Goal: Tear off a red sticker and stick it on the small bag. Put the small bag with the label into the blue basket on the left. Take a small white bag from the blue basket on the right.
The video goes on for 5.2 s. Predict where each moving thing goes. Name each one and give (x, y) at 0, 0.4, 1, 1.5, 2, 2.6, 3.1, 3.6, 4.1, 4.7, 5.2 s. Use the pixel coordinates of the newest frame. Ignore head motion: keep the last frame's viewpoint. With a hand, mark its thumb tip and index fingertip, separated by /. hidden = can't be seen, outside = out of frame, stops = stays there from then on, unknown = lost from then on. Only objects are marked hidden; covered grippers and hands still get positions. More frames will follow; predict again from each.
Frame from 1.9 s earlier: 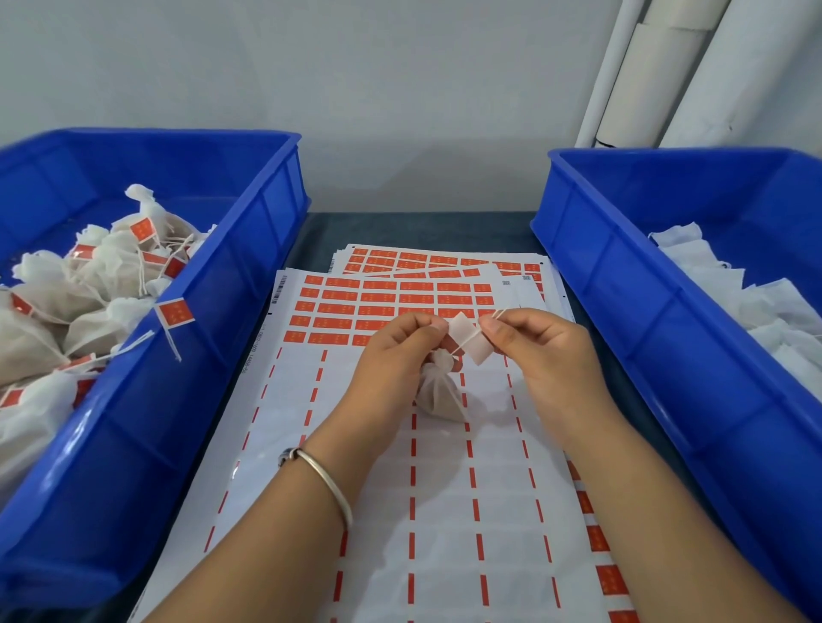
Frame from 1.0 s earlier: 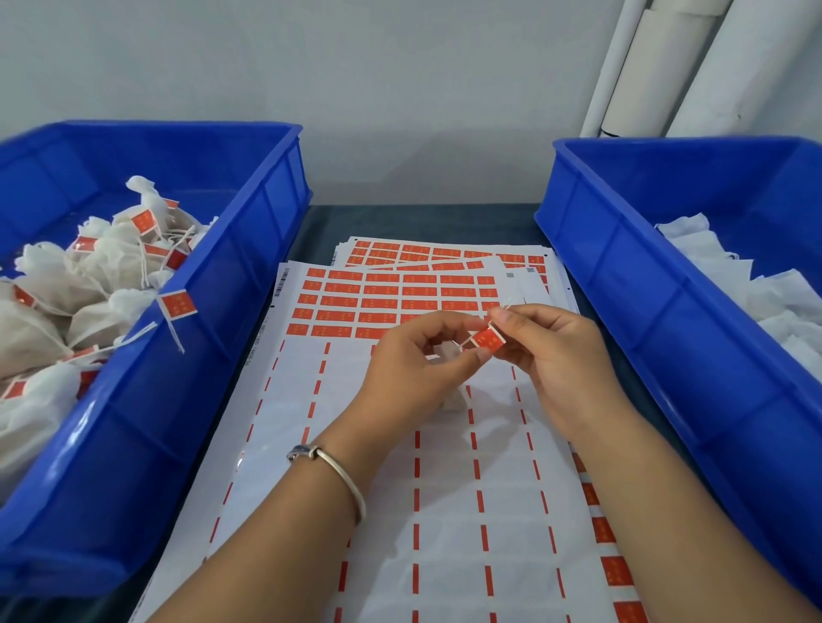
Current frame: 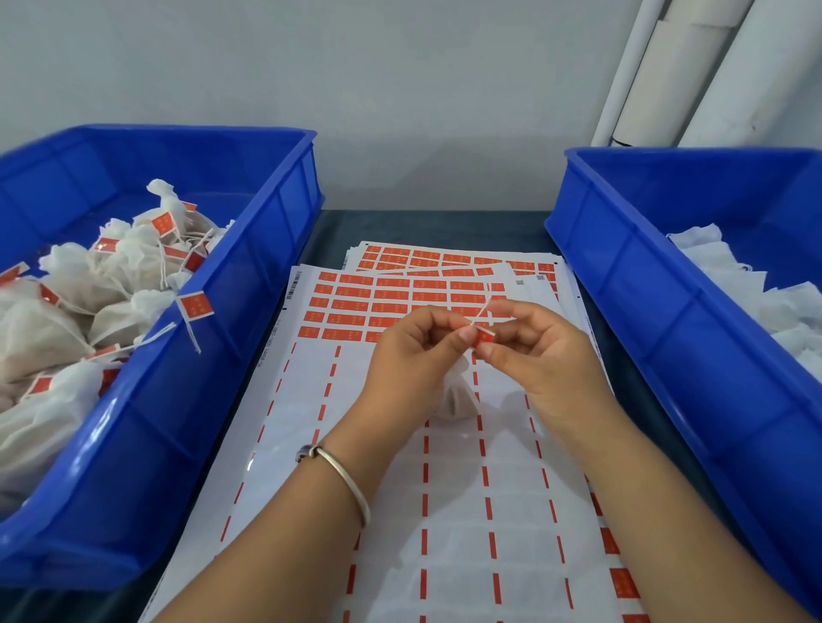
small white drawstring bag: (456, 394) (453, 392) (277, 251) outside hidden hidden hidden hidden hidden hidden hidden
red sticker label: (484, 337) (482, 334) (209, 139) outside (33, 330) stops
small white drawstring bag: hidden hidden hidden hidden hidden hidden (805, 329) outside (639, 358) (473, 355) (488, 363)
left hand: (475, 323)/(480, 324) (475, 322)/(475, 322) (169, 118)/(163, 130) outside (282, 264)/(279, 268) (503, 403)/(486, 351) (503, 401)/(484, 352) (500, 399)/(484, 354) (491, 380)/(497, 372) (469, 339)/(463, 335) (463, 348)/(464, 327)
right hand: (472, 339)/(486, 306) (498, 318)/(509, 287) (479, 332)/(457, 331) (467, 343)/(446, 350) (463, 317)/(451, 298) (811, 328)/(745, 303) outside/(807, 379) outside (613, 315)/(647, 310) (463, 333)/(480, 334) (460, 348)/(461, 319)

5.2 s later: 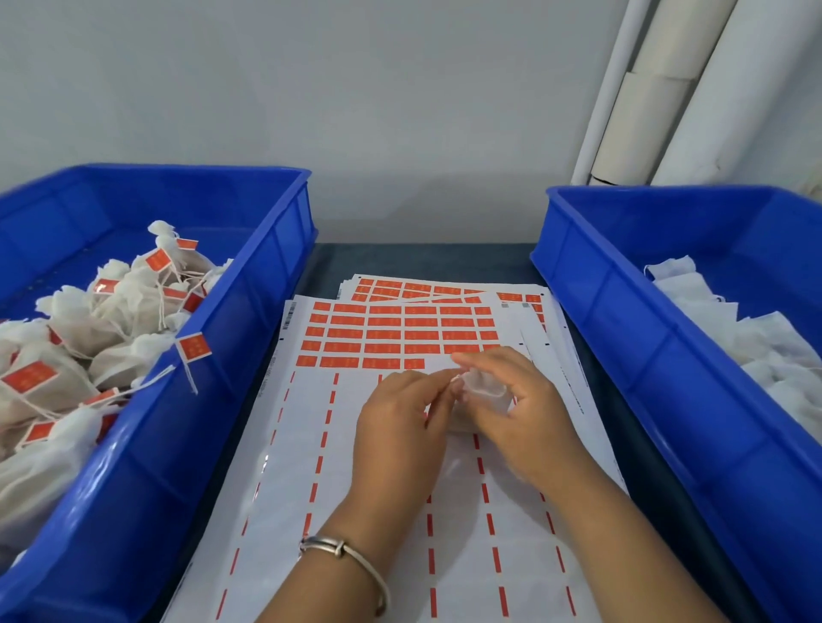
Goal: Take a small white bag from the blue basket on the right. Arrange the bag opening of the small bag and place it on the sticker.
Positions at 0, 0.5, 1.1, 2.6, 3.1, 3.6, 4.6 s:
small white drawstring bag: (479, 398) (480, 412) (479, 435) (470, 417) (467, 406) (469, 403) (467, 414)
left hand: (455, 383)/(455, 362) (413, 351)/(423, 362) (366, 346)/(379, 350) (453, 378)/(467, 386) (437, 381)/(453, 387) (436, 383)/(443, 390) (442, 374)/(435, 367)
right hand: (452, 385)/(452, 357) (466, 374)/(460, 380) (444, 427)/(443, 439) (437, 427)/(436, 429) (445, 401)/(460, 371) (440, 396)/(451, 382) (447, 386)/(436, 386)

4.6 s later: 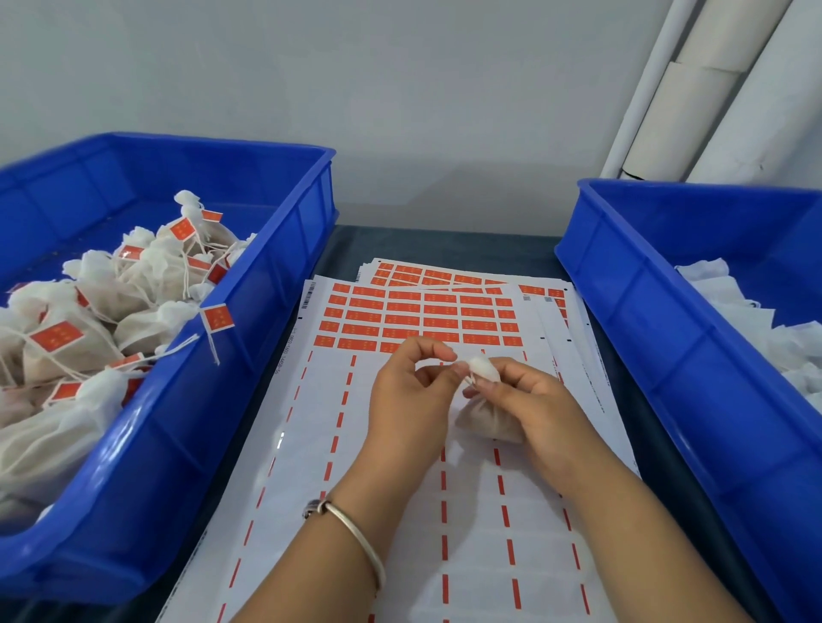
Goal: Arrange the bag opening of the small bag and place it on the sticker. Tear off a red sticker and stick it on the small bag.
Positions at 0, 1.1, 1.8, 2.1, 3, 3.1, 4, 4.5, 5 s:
small white drawstring bag: (488, 405) (490, 404) (502, 400) (498, 405) (506, 453) (508, 458) (488, 379) (474, 394) (473, 398)
white sheet of red stickers: (415, 443) (415, 443) (415, 443) (415, 443) (415, 443) (415, 443) (397, 432) (404, 441) (407, 436)
left hand: (463, 363)/(458, 355) (476, 357)/(472, 363) (496, 375)/(496, 350) (489, 373)/(489, 348) (439, 337)/(439, 350) (446, 339)/(445, 350) (437, 371)/(416, 326) (437, 359)/(417, 339) (430, 356)/(423, 343)
right hand: (469, 375)/(457, 374) (481, 372)/(457, 363) (490, 363)/(463, 347) (490, 367)/(463, 352) (479, 384)/(443, 395) (480, 377)/(449, 401) (461, 311)/(449, 317) (453, 327)/(445, 334) (454, 333)/(446, 337)

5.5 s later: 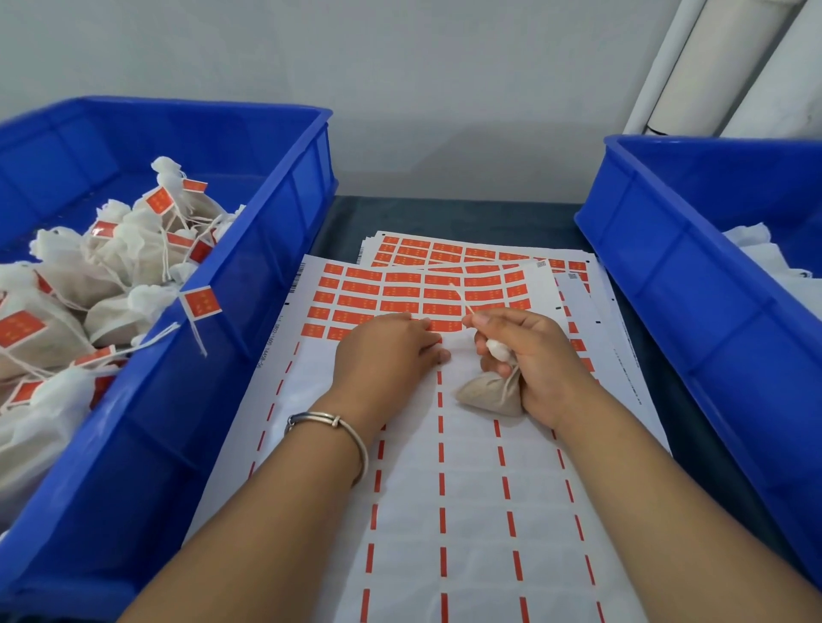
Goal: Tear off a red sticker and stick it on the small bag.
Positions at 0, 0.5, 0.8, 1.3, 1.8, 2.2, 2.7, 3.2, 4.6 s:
small white drawstring bag: (493, 385) (493, 384) (492, 384) (474, 368) (460, 366) (464, 364) (471, 363) (460, 369) (454, 377)
red sticker label: hidden hidden (432, 335) (395, 295) (465, 288) (475, 292) (492, 294) (496, 302) (486, 316)
left hand: (448, 338)/(437, 322) (449, 329)/(438, 322) (434, 320)/(428, 325) (384, 276)/(395, 291) (451, 276)/(473, 284) (458, 278)/(476, 284) (464, 285)/(490, 293) (489, 311)/(505, 310) (482, 303)/(496, 325)
right hand: (472, 313)/(461, 317) (472, 313)/(461, 318) (472, 311)/(459, 316) (460, 284)/(454, 285) (473, 268)/(472, 270) (487, 258)/(491, 265) (493, 253)/(495, 257) (488, 256)/(488, 258) (489, 262)/(484, 264)

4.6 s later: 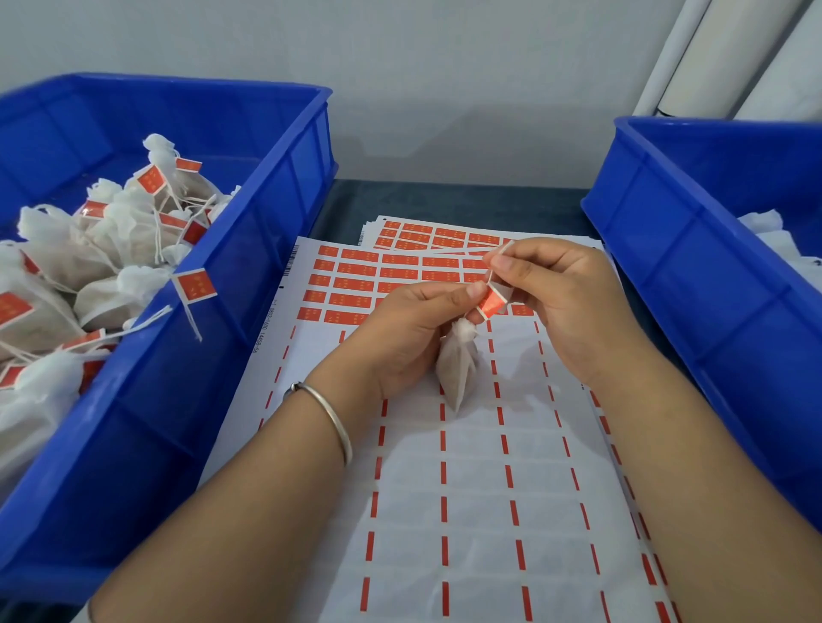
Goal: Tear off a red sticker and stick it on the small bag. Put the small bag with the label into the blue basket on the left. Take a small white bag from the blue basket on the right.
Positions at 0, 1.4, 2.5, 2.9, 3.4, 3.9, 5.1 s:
small white drawstring bag: (457, 365) (484, 378) outside (56, 215) stops
red sticker label: (492, 302) (505, 285) hidden hidden hidden hidden hidden
white sheet of red stickers: (419, 411) (419, 411) (419, 411) (419, 411) (419, 411) (437, 406) (453, 412)
left hand: (487, 288)/(503, 311) (493, 277)/(496, 289) (10, 206)/(8, 233) (208, 176)/(173, 207) (516, 454)/(503, 383) (534, 424)/(522, 346) (517, 417)/(500, 365)
right hand: (495, 246)/(490, 248) (482, 314)/(504, 280) (364, 415)/(352, 418) (532, 312)/(525, 308) outside outside outside

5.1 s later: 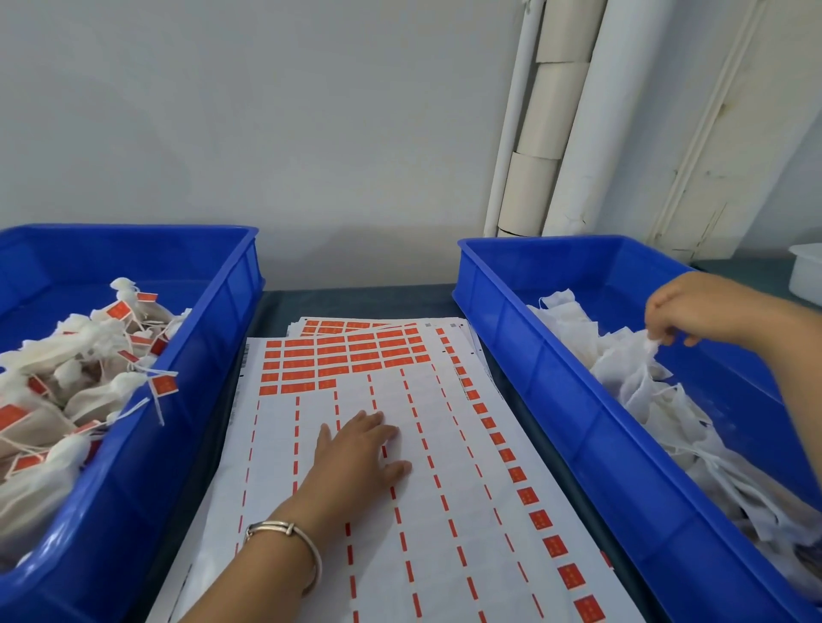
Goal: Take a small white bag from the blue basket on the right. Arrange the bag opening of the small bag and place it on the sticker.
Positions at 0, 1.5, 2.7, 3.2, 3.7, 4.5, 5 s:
small white drawstring bag: (629, 357) (382, 411) (385, 428) (382, 419) (389, 423) (387, 408) (376, 428)
left hand: (411, 453)/(399, 418) (357, 398)/(363, 388) (323, 387)/(325, 379) (312, 374)/(314, 374) (287, 367)/(290, 370) (381, 418)/(389, 418) (369, 408)/(372, 415)
right hand: (653, 332)/(657, 342) (404, 375)/(400, 381) (379, 412)/(384, 411) (356, 449)/(357, 404) (372, 427)/(366, 435) (371, 415)/(364, 417) (352, 445)/(348, 443)

